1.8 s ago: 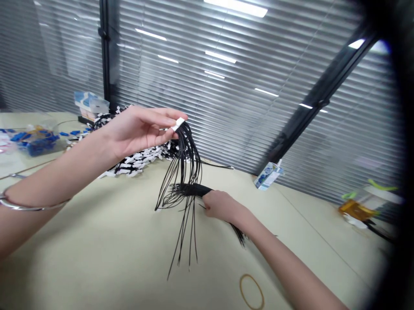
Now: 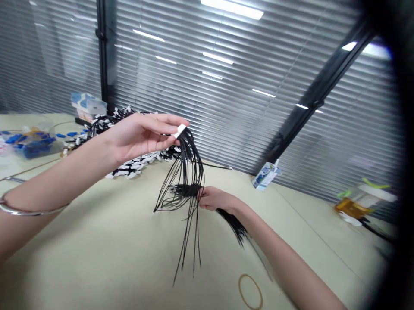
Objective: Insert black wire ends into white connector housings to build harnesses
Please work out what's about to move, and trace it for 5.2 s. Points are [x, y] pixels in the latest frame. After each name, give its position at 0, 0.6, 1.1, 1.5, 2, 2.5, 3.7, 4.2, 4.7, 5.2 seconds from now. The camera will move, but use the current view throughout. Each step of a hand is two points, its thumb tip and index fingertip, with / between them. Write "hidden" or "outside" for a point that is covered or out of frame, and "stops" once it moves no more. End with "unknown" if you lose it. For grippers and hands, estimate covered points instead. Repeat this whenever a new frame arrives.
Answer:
black wire harness with white connector: [186, 168] [228, 186] [232, 208] [232, 209] [231, 209] [225, 209] [176, 154] [174, 159] [178, 162] [216, 183]
single black wire: [249, 239] [264, 198] [274, 219] [272, 221] [266, 217] [258, 217] hidden hidden hidden hidden
single black wire: hidden hidden hidden hidden hidden hidden hidden hidden [234, 175] [307, 207]
left hand: [177, 132]/[187, 124] [204, 173]/[213, 155] [215, 191]/[223, 168] [216, 192]/[224, 171] [216, 189]/[225, 168] [217, 192]/[223, 171] [153, 115]/[171, 104] [157, 118]/[176, 110] [170, 124]/[182, 116] [197, 166]/[207, 148]
right hand: [195, 197]/[198, 200] [255, 160]/[254, 154] [254, 210]/[255, 223] [251, 215]/[256, 227] [253, 206]/[249, 216] [241, 200]/[240, 214] [191, 195]/[190, 189] [192, 191]/[194, 192] [220, 161]/[213, 168] [240, 189]/[241, 193]

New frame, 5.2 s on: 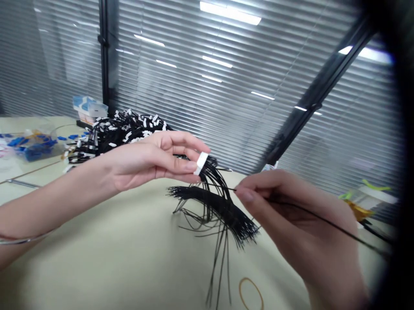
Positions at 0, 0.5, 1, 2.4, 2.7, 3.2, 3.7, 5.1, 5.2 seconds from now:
black wire harness with white connector: [215, 185] [224, 211] [233, 210] [233, 206] [230, 206] [225, 210] [220, 184] [207, 175] [207, 175]
single black wire: [304, 209] [227, 197] [252, 199] [270, 209] [264, 207] [255, 217] [248, 167] hidden hidden
single black wire: hidden hidden hidden hidden hidden hidden [269, 221] [272, 208] [272, 214]
left hand: [197, 169]/[207, 151] [207, 184]/[214, 165] [212, 193]/[218, 171] [212, 186]/[218, 167] [212, 186]/[218, 167] [214, 190]/[217, 172] [200, 165]/[207, 148] [187, 148]/[195, 134] [187, 149]/[195, 134]
right hand: [240, 191]/[240, 195] [235, 201]/[225, 202] [259, 197]/[243, 205] [251, 199]/[249, 205] [246, 199]/[244, 205] [238, 196]/[242, 222] [260, 171]/[252, 161] [292, 154]/[285, 137] [290, 164]/[284, 138]

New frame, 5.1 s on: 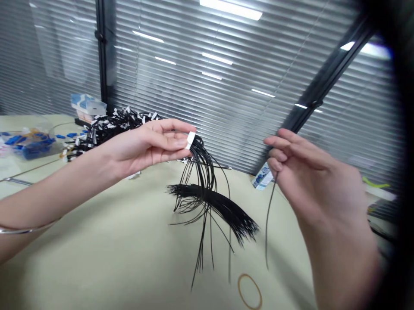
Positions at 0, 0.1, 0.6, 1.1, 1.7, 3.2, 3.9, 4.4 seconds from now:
black wire harness with white connector: [204, 172] [204, 172] [207, 174] [221, 208] [227, 205] stops
single black wire: [269, 205] [269, 211] [258, 182] [224, 191] [225, 183] [266, 215] [267, 220] [265, 220]
left hand: [183, 145]/[191, 131] [183, 146]/[192, 130] [188, 154]/[197, 137] [209, 179]/[212, 163] [210, 177]/[214, 161] [210, 182]/[215, 166] stops
right hand: [290, 151]/[283, 133] [288, 160]/[281, 134] [267, 155]/[277, 123] [227, 190]/[220, 190] [239, 188]/[228, 187] [252, 190]/[237, 183] stops

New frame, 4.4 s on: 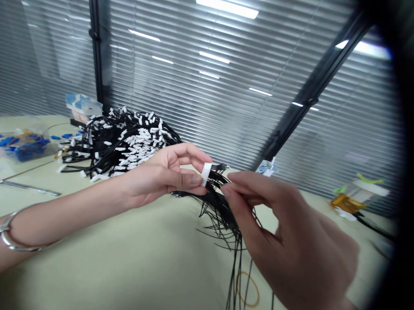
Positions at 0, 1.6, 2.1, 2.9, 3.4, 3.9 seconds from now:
black wire harness with white connector: [221, 204] hidden hidden [173, 171] [199, 201] [219, 207]
single black wire: hidden hidden hidden [212, 183] [244, 182] [260, 205]
right hand: [243, 189]/[229, 181] [213, 185]/[205, 193] [191, 199]/[196, 198] [204, 168]/[202, 175] [245, 154]/[238, 155] [242, 198]/[232, 206]

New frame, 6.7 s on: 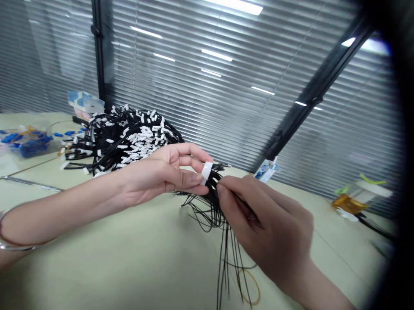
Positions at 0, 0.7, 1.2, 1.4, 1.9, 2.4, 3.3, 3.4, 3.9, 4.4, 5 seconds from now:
single black wire: [245, 205] [251, 210] [247, 203] [256, 200] [251, 204] [249, 205] [248, 205] [248, 205] [244, 205] [241, 205] [234, 191]
right hand: [226, 188]/[222, 199] [229, 193]/[229, 206] [229, 185]/[230, 201] [239, 182]/[235, 191] [231, 187]/[233, 196] [232, 187]/[232, 197] [232, 188]/[230, 195] [232, 188]/[230, 192] [228, 191]/[226, 204] [225, 190]/[221, 193] [221, 185]/[219, 191]

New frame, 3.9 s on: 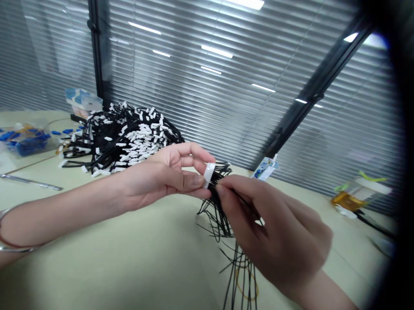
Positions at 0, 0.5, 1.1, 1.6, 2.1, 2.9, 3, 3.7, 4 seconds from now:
black wire harness with white connector: [217, 205] [216, 206] [216, 205] [212, 211] [209, 231] [200, 243] [196, 238] [180, 212] [179, 208]
single black wire: [246, 204] [242, 203] [234, 189] [209, 183] hidden hidden hidden hidden hidden
left hand: [208, 182]/[211, 165] [211, 183]/[210, 166] [206, 172]/[210, 163] [195, 181]/[198, 171] [186, 208]/[196, 199] [180, 229]/[194, 223] [178, 227]/[188, 221] [167, 203]/[172, 195] [166, 199]/[170, 194]
right hand: [229, 189]/[227, 202] [226, 188]/[221, 191] [221, 183]/[219, 190] [205, 184]/[206, 190] [199, 210]/[201, 214] [189, 222]/[193, 230] [188, 222]/[191, 228] [178, 203]/[172, 201] [177, 207]/[171, 208]

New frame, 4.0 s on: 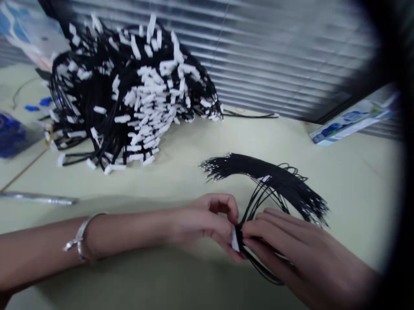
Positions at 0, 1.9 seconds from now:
black wire harness with white connector: [249, 234] outside
right hand: [253, 245]/[241, 246] [392, 231]/[375, 211]

